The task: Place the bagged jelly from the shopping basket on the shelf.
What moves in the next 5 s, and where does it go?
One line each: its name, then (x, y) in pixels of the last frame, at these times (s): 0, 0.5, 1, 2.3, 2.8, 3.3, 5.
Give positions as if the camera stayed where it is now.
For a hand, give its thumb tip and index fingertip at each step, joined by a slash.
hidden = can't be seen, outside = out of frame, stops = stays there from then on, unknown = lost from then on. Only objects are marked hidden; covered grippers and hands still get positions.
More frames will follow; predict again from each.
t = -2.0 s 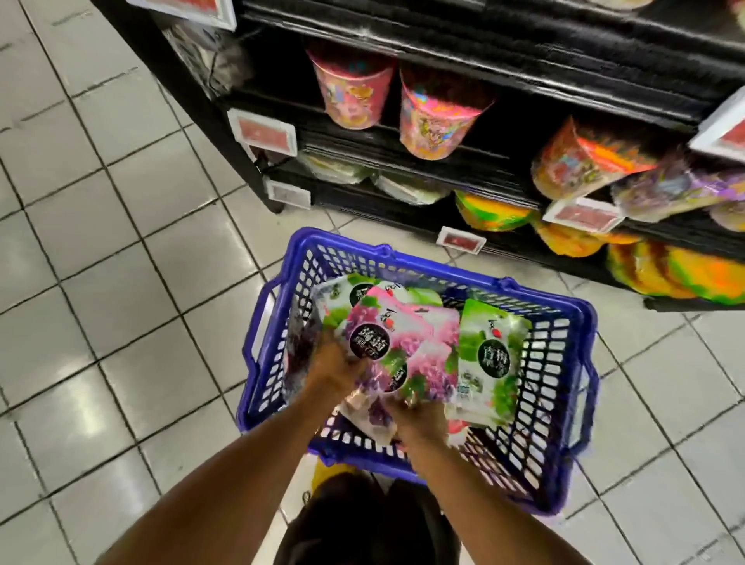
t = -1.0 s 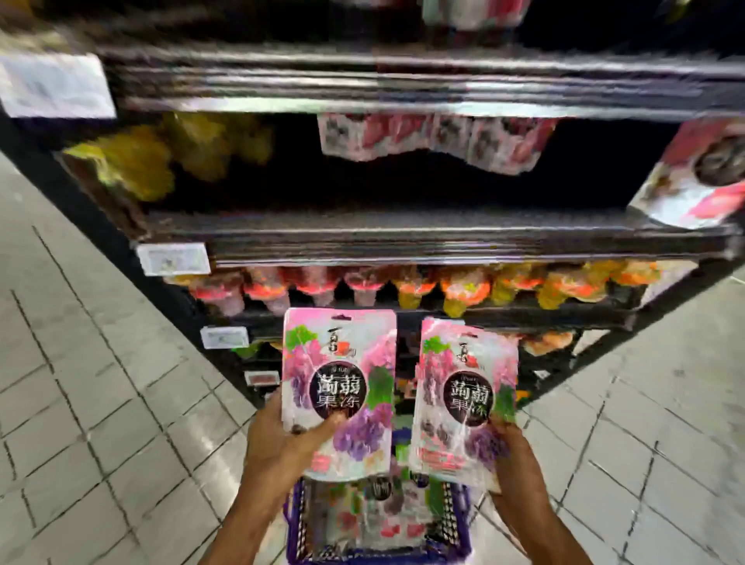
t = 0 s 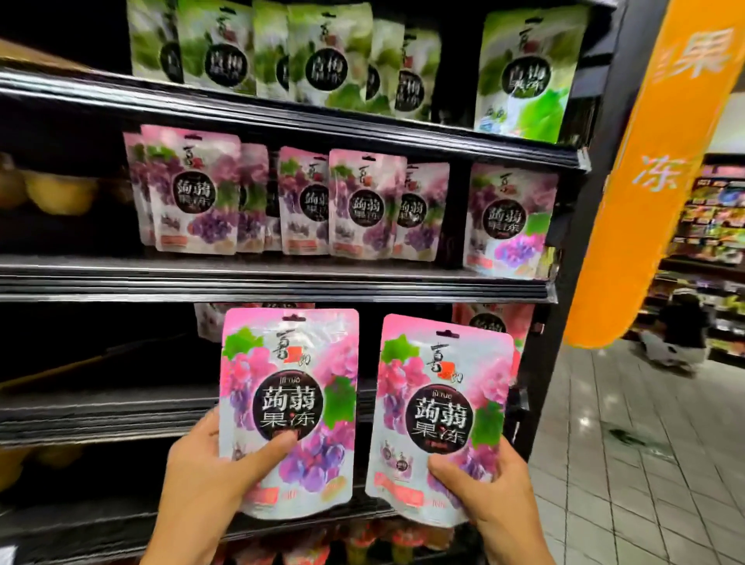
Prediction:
pink grape jelly pouch: (440, 417) (485, 281) (475, 226) (469, 221) (490, 219) stops
pink grape jelly pouch: (289, 411) (363, 320) (342, 295) (382, 297) (421, 251) (443, 215) hidden
left hand: (302, 453)/(273, 406) (353, 367)/(332, 332) (336, 340)/(316, 301) (370, 337)/(352, 303) (417, 270)/(403, 255) (440, 271)/(431, 237) (288, 538)/(304, 533)
right hand: (421, 476)/(442, 442) (479, 303)/(489, 294) (464, 240)/(478, 230) (492, 261)/(498, 259) (438, 272)/(437, 258) (454, 232)/(463, 216) (342, 512)/(337, 509)

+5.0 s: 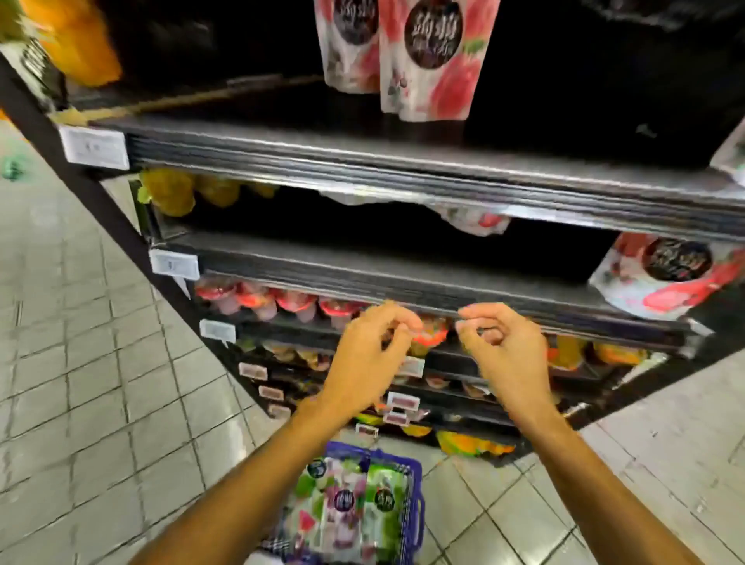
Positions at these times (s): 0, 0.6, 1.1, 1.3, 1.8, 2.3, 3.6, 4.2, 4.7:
pink grape jelly pouch: (343, 508) (343, 508) (335, 516) (332, 511) (368, 522) (363, 524) (417, 289) outside outside
pink grape jelly pouch: hidden hidden hidden hidden (339, 500) (340, 511) (142, 241) outside outside
left hand: (400, 329)/(417, 330) (284, 502)/(288, 496) (273, 512)/(266, 494) (285, 505)/(284, 490) (334, 496)/(336, 501) (337, 542)/(336, 529) (219, 293)/(223, 241) outside outside
right hand: (463, 324)/(458, 320) (349, 499)/(345, 497) (332, 529)/(339, 529) (326, 527)/(334, 523) (363, 544)/(370, 539) (349, 551)/(353, 543) (402, 350)/(416, 320) outside outside

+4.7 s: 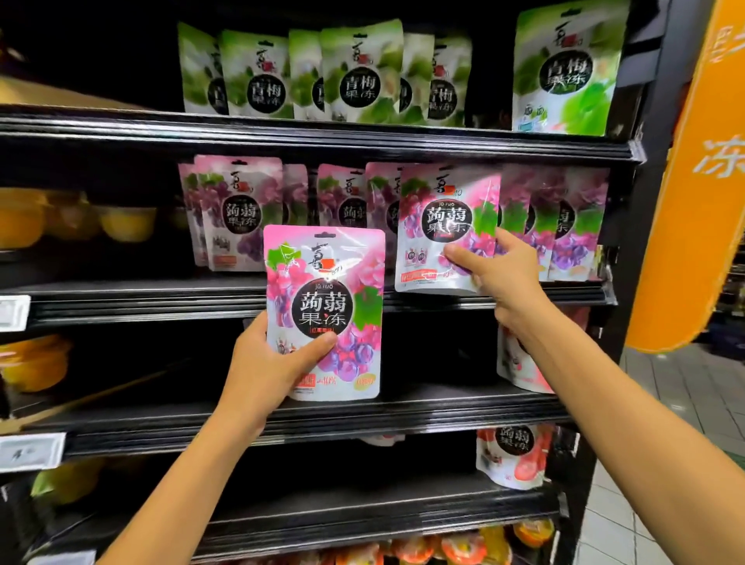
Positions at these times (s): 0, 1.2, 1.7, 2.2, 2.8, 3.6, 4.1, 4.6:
pink grape jelly pouch: (447, 228) (418, 222) (431, 212) stops
pink grape jelly pouch: (325, 312) (316, 315) (341, 296) (378, 228) (370, 220) (361, 219) stops
left hand: (334, 340)/(314, 316) (325, 344)/(304, 319) (348, 318)/(331, 298) (358, 268)/(350, 242) (378, 300)/(368, 262) (336, 379)/(347, 370) outside outside
right hand: (446, 245)/(480, 227) (441, 262)/(450, 250) (413, 263)/(412, 264) (392, 242)/(395, 230) (408, 254)/(406, 247) (394, 331)/(391, 327) outside outside

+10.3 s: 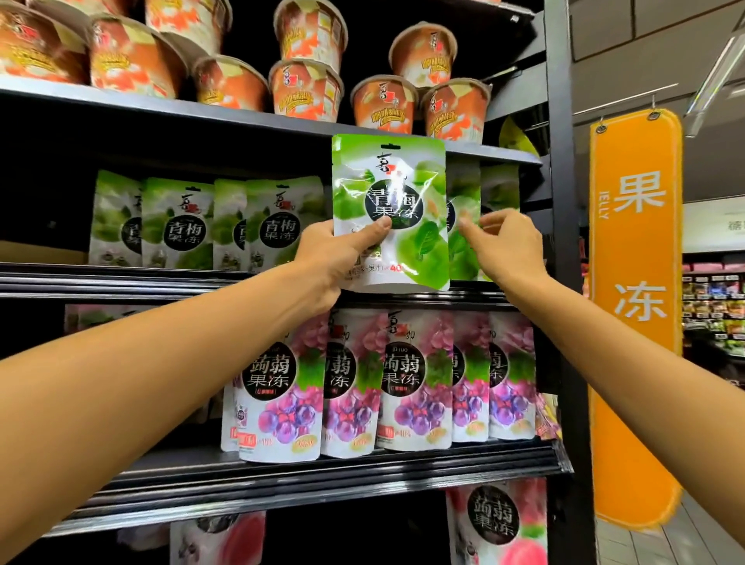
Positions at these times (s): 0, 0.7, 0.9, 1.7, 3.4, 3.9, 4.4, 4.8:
green plum jelly pouch: (390, 213) (405, 217) (395, 212) (376, 215) hidden hidden hidden hidden
left hand: (390, 224)/(383, 228) (388, 237)/(372, 199) (389, 258)/(390, 231) (381, 274)/(381, 246) unknown
right hand: (457, 214)/(473, 242) (406, 204)/(428, 218) (397, 203)/(423, 200) (403, 255)/(420, 239) unknown

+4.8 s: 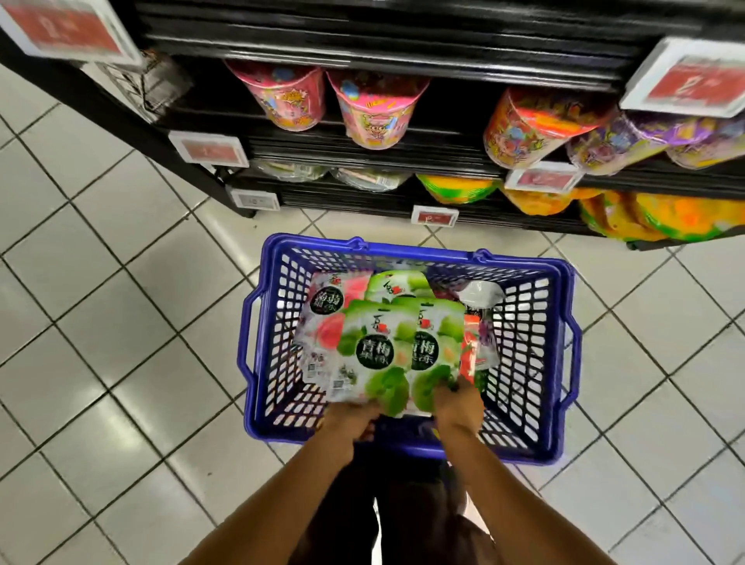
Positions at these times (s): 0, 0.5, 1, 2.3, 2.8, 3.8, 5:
green plum jelly pouch: (372, 356) (400, 325) hidden hidden hidden hidden hidden
green plum jelly pouch: (433, 353) (438, 359) (509, 341) hidden hidden hidden hidden
left hand: (382, 402)/(375, 406) (370, 347)/(351, 355) (411, 395)/(411, 364) unknown
right hand: (441, 385)/(445, 386) (418, 360)/(450, 369) (481, 348)/(496, 350) unknown

